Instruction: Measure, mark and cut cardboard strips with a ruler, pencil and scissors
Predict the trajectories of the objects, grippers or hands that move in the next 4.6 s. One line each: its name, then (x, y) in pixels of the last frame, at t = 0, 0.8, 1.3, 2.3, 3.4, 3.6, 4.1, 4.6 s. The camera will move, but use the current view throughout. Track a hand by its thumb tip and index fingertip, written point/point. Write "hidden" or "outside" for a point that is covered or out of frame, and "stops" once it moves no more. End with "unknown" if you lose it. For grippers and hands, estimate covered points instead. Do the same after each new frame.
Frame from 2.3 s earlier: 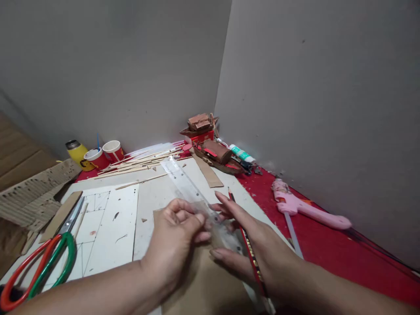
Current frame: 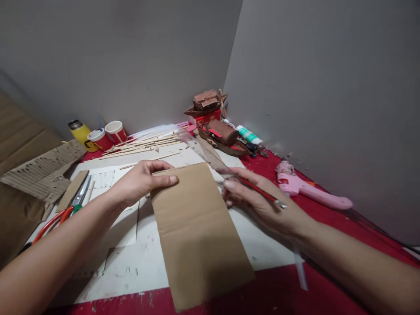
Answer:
clear plastic ruler: (209, 157) (239, 129) (251, 121) (246, 130) (241, 133) (236, 133) (246, 131) (254, 122)
red and black pencil: (255, 187) (294, 197) (309, 191) (309, 193) (311, 196) (301, 193) (305, 190) (323, 173)
rectangular cardboard sheet with barcode: (197, 229) (220, 206) (228, 201) (126, 227) (179, 178) (193, 174) (198, 171) (205, 184)
left hand: (182, 178)/(176, 176) (181, 182)/(180, 165) (174, 174)/(171, 172) (172, 172)/(195, 178) (145, 153)/(143, 158) (150, 155)/(144, 160) (157, 158)/(151, 157) (130, 142)/(145, 145)
right hand: (222, 180)/(215, 171) (239, 172)/(232, 164) (253, 164)/(243, 156) (249, 166)/(237, 159) (252, 166)/(238, 160) (250, 167)/(238, 162) (249, 167)/(243, 159) (258, 156)/(254, 148)

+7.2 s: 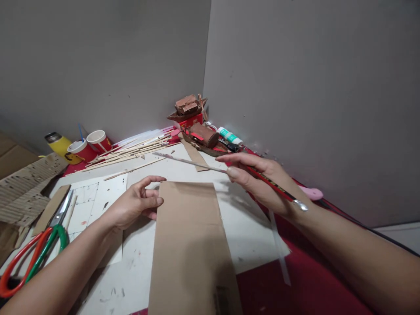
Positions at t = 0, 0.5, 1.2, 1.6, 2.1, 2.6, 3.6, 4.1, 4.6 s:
clear plastic ruler: (197, 164) (204, 147) (214, 145) (231, 135) (226, 136) (222, 138) (205, 144) (204, 144) (208, 143)
red and black pencil: (272, 184) (276, 176) (268, 185) (287, 180) (277, 180) (269, 179) (257, 183) (257, 183) (254, 180)
rectangular cardboard sheet with barcode: (190, 245) (190, 229) (192, 214) (117, 211) hidden hidden (197, 220) (196, 217) (197, 214)
left hand: (168, 200)/(165, 181) (162, 190)/(158, 182) (156, 183)/(149, 172) (143, 171)/(146, 170) unknown
right hand: (221, 169)/(213, 164) (230, 159)/(222, 159) (215, 177)/(209, 166) (227, 165)/(218, 159) unknown

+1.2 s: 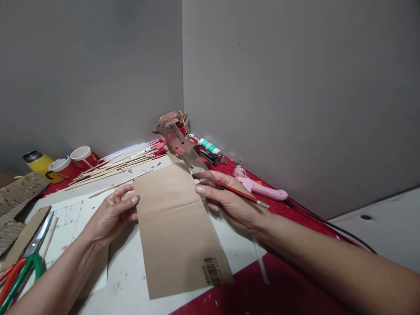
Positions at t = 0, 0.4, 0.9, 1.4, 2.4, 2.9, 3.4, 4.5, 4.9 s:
clear plastic ruler: (192, 159) (204, 150) (201, 152) (198, 153) (186, 158) (184, 158) (188, 157) (183, 165) (183, 165)
red and black pencil: (238, 192) (250, 188) (244, 188) (238, 187) (231, 191) (231, 191) (229, 188) (224, 193) (222, 191)
rectangular cardboard sheet with barcode: (177, 226) (101, 230) hidden hidden (183, 232) (183, 229) (183, 225) (193, 238) (193, 235)
left hand: (141, 198)/(135, 188) (128, 187)/(132, 186) unknown
right hand: (195, 188)/(190, 178) (202, 177)/(197, 172) unknown

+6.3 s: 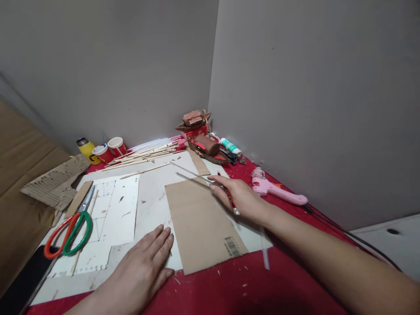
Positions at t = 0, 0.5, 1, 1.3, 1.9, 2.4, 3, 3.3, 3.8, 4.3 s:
clear plastic ruler: (196, 174) (194, 180) (186, 192) (187, 188) (205, 154) (208, 150) (211, 145) (187, 177) (191, 170) (195, 172)
red and black pencil: (230, 197) (227, 200) (227, 206) (226, 203) (253, 196) (256, 192) (260, 188) (239, 212) (248, 201) (246, 199)
rectangular cardboard sheet with barcode: (200, 223) (200, 223) (185, 243) (181, 250) (169, 207) (240, 143) (196, 178) (178, 215) (190, 233) (188, 233)
left hand: (168, 265)/(176, 237) (162, 238)/(164, 226) (172, 253)/(162, 214) (161, 221)/(153, 201) (145, 193)/(140, 189) (147, 150)/(153, 145) (139, 166)/(154, 168) (157, 197)/(158, 190) (174, 212)/(175, 202) (171, 204)/(168, 206)
right hand: (212, 186)/(204, 180) (210, 191)/(200, 186) (204, 200)/(196, 200) (201, 196)/(195, 196) (217, 181)/(208, 174) (231, 179)/(232, 176) (219, 182)/(214, 171) (205, 199)/(198, 186) (215, 183)/(206, 178) (211, 182)/(205, 178)

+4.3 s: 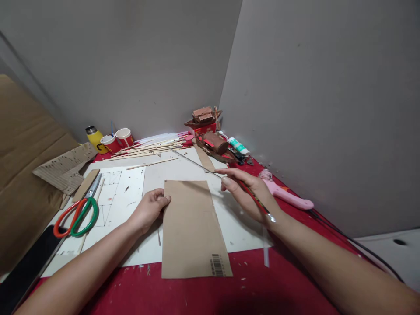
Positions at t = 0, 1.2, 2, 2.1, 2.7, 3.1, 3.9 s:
clear plastic ruler: (203, 167) (212, 151) (198, 173) (196, 180) (202, 188) (207, 167) (198, 193)
red and black pencil: (255, 197) (255, 195) (248, 200) (245, 203) (241, 196) (252, 187) (234, 197)
left hand: (177, 197)/(174, 199) (173, 194)/(169, 190) (164, 235)/(172, 233) (160, 238)/(168, 241) (178, 225)/(185, 203) (183, 235)/(182, 202) (181, 230)/(181, 202)
right hand: (220, 178)/(213, 174) (222, 176)/(218, 173) (215, 185)/(212, 180) (213, 189)/(211, 182) (217, 193)/(213, 183) (221, 176)/(220, 174) (213, 195)/(208, 186)

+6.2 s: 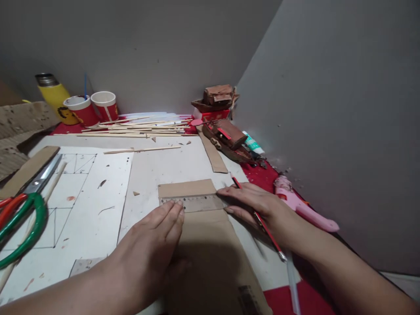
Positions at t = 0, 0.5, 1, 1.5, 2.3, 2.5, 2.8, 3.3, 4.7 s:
red and black pencil: (260, 220) (258, 217) (272, 212) (258, 172) (238, 166) (237, 167) (239, 171) (241, 170) (268, 210)
left hand: (178, 254)/(185, 212) (196, 253)/(198, 210) (209, 260)/(205, 209) (211, 259)/(207, 209) (210, 260)/(206, 211) stops
right hand: (228, 206)/(216, 195) (227, 205)/(217, 192) (242, 191)/(228, 175) (223, 174)/(215, 189) (204, 181)/(213, 191) (204, 181)/(213, 191) (207, 183)/(214, 195) (207, 181)/(212, 192) (223, 191)/(216, 191)

